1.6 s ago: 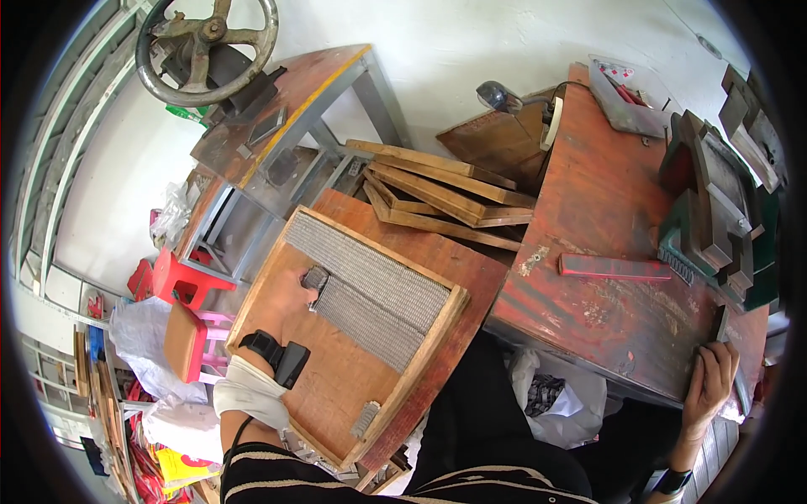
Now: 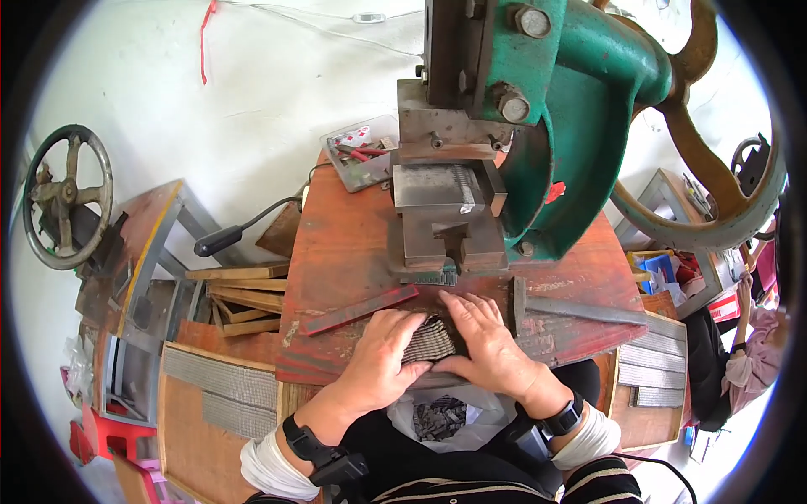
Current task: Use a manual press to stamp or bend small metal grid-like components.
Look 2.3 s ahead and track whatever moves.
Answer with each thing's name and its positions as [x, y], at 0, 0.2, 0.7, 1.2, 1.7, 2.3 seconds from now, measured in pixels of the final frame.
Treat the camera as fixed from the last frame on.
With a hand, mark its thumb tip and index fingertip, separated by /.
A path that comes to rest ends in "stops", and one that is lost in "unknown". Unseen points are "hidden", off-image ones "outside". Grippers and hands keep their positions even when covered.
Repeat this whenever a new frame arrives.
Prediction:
stack of small metal grid strips: [430, 340] [426, 344] [422, 343] [429, 323] [457, 180] [450, 169]
left hand: [427, 368]/[424, 315] [420, 369]/[417, 318] [416, 368]/[405, 326] [424, 345]/[408, 295] [451, 201]/[439, 160] [346, 335]/[335, 304]
right hand: [437, 370]/[442, 294] [442, 365]/[433, 303] [444, 363]/[430, 311] [448, 345]/[453, 283] [482, 197]/[496, 163] [484, 179]/[487, 166]

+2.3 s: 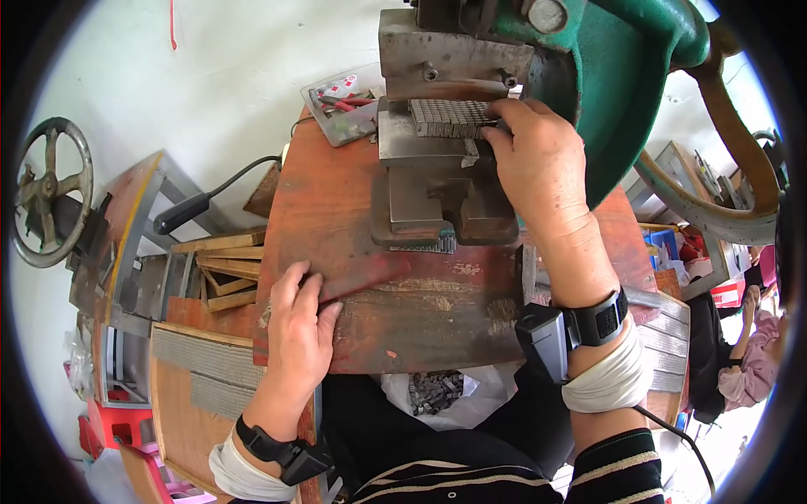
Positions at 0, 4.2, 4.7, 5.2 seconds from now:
flat red bar: [353, 281] [448, 136] [447, 138] [393, 163]
left hand: [333, 309]/[318, 275] [445, 134]/[364, 110] [442, 126]/[367, 108] [387, 167]/[324, 155]

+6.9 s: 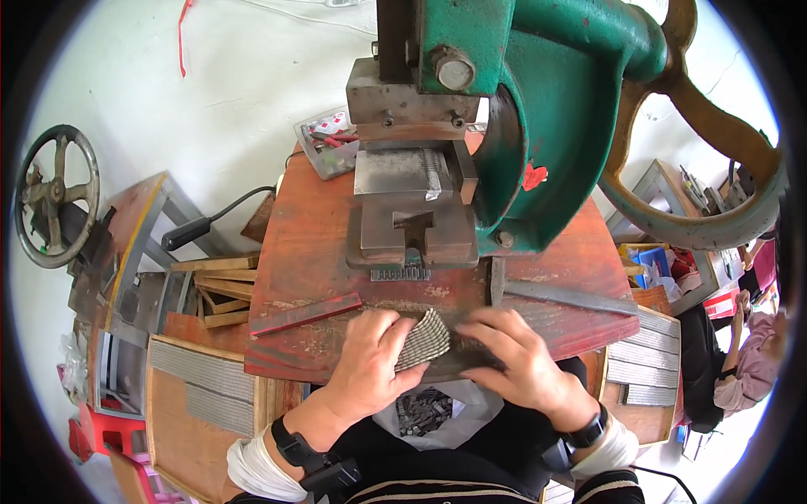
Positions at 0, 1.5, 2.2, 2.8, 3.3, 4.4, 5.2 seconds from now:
right hand: [471, 371]/[463, 330] [446, 361]/[433, 321] [456, 354]/[439, 321] [466, 359]/[445, 332] [463, 370]/[440, 343] [470, 371]/[450, 344] [463, 359]/[444, 324]

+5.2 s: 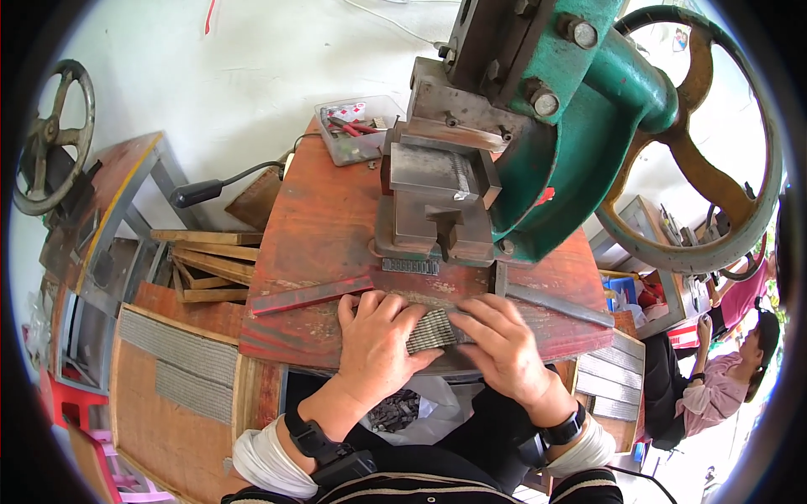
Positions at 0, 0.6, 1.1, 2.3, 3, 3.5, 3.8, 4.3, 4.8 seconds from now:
stack of small metal grid strips: [431, 330] [410, 331] [414, 329] [417, 329] [419, 328] [418, 327] [426, 328] stops
metal hammer: [542, 297] [542, 297] [542, 297] [542, 297] [542, 297] [542, 297] [543, 297] [525, 338] [477, 342]
left hand: [432, 352]/[422, 313] [402, 358]/[393, 316] [403, 356]/[388, 318] [416, 352]/[409, 310] [419, 353]/[408, 312] [419, 350]/[409, 310] stops
right hand: [463, 353]/[454, 317] [446, 345]/[415, 313] [453, 352]/[436, 318] [451, 360]/[433, 326] [450, 355]/[431, 320] [466, 354]/[445, 319] [531, 310]/[535, 282] [507, 351]/[496, 318] [473, 358]/[462, 322]

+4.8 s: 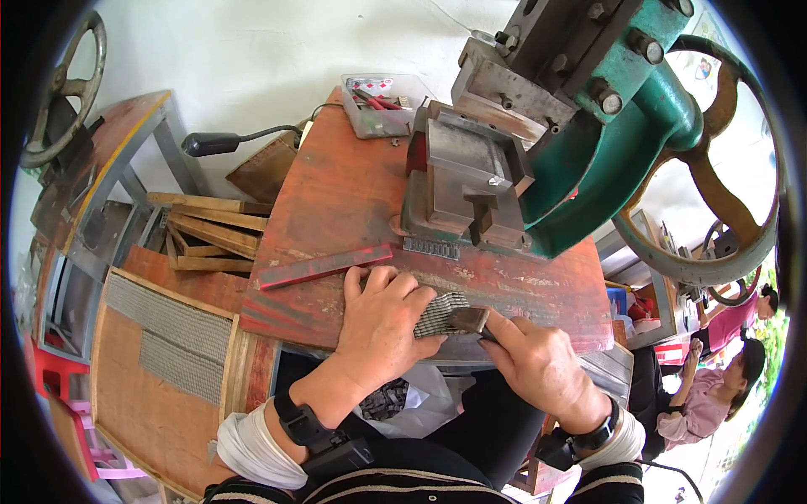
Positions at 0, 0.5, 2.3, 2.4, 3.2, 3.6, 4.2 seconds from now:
metal hammer: [499, 331] [503, 334] [521, 309] [513, 308] [551, 309] stops
left hand: [431, 341]/[430, 298] [432, 340]/[431, 296] [426, 344]/[431, 296] [426, 343]/[431, 296] [430, 351]/[427, 294] [422, 343]/[422, 294] [410, 352]/[414, 281]
right hand: [488, 349]/[482, 310] [491, 352]/[488, 320] [487, 328]/[486, 289] [487, 326]/[487, 287] [531, 316]/[523, 286] [470, 349]/[446, 326] [464, 343]/[455, 322]

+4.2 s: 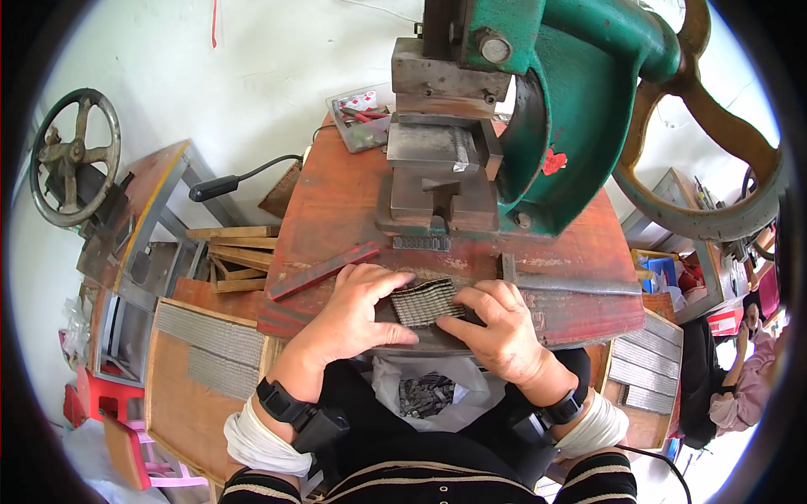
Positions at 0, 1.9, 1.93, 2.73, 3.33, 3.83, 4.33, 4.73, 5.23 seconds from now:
left hand: [412, 345]/[410, 277] [436, 315]/[415, 277] [444, 321]/[421, 276] [416, 337]/[410, 274] [407, 340]/[407, 280] [408, 336]/[405, 277] [414, 343]/[406, 280] [411, 337]/[408, 280] [409, 331]/[407, 282]
right hand: [464, 333]/[446, 313] [495, 299]/[499, 288] [495, 299]/[498, 287] [449, 329]/[451, 287] [448, 322]/[461, 304] [447, 323]/[448, 304] [446, 325]/[449, 310] [446, 329]/[438, 285] [442, 324]/[424, 275]

